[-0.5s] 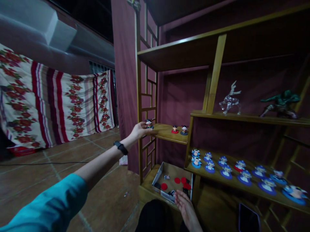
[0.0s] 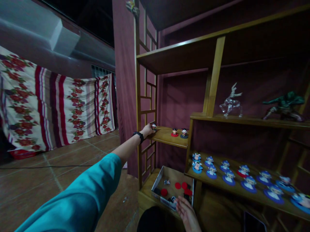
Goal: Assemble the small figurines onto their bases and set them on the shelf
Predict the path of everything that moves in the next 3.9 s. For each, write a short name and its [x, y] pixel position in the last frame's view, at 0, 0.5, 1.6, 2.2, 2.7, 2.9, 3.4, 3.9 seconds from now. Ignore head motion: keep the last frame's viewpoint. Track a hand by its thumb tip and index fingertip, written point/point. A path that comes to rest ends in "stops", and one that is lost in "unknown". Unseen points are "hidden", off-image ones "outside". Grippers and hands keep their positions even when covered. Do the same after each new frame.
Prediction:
left hand: [156, 132]/[155, 127] [155, 133]/[152, 128] [154, 136]/[151, 128] [170, 183]/[170, 181] [171, 172]/[172, 171] [168, 173]/[170, 172] [169, 175]/[171, 174] [170, 177]/[173, 175]
right hand: [181, 202]/[180, 199] [182, 203]/[180, 199] [182, 201]/[182, 198] [186, 200]/[186, 198] [185, 196]/[181, 191] [183, 196]/[180, 189] [182, 191]/[180, 187] [184, 201]/[186, 195]

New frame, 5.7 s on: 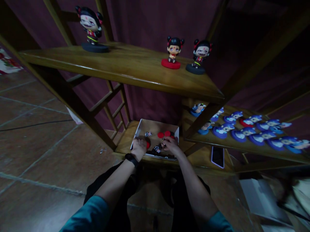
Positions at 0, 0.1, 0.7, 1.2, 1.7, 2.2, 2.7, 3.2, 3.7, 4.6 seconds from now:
small black-haired figurine in dark clothes: hidden [164, 144] [165, 142] [162, 135] [161, 135] [161, 136] [161, 136] [161, 136] [159, 137] [160, 134]
dark round figurine base: hidden hidden [147, 130] [154, 135] stops
left hand: [144, 145]/[145, 146] [144, 145]/[144, 145] [146, 130]/[148, 127] [152, 134]/[153, 131] [154, 134]/[153, 132] stops

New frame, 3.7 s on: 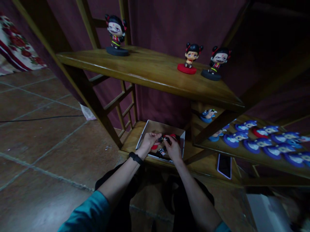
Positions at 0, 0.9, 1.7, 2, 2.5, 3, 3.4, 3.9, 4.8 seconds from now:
small black-haired figurine in dark clothes: [165, 139] [166, 136] [166, 137] [165, 138] [169, 153] [166, 160] [166, 160] [169, 164] [167, 162]
dark round figurine base: [160, 139] [162, 138] [163, 140] [163, 143] [167, 158] [164, 167] [165, 166] [169, 171] [166, 168]
left hand: [163, 134]/[159, 137] [161, 134]/[161, 136] [162, 138]/[162, 138] [162, 139]/[162, 140] [164, 153]/[165, 154] [166, 171]/[164, 159] [169, 173]/[166, 161] [174, 179]/[172, 170] [170, 173]/[167, 164]
right hand: [165, 141]/[165, 136] [166, 140]/[168, 133] [165, 139]/[166, 136] [168, 142]/[169, 137] [173, 160]/[170, 154] [169, 167]/[167, 161] [168, 172]/[167, 162] [171, 176]/[171, 165] [172, 172]/[171, 161]

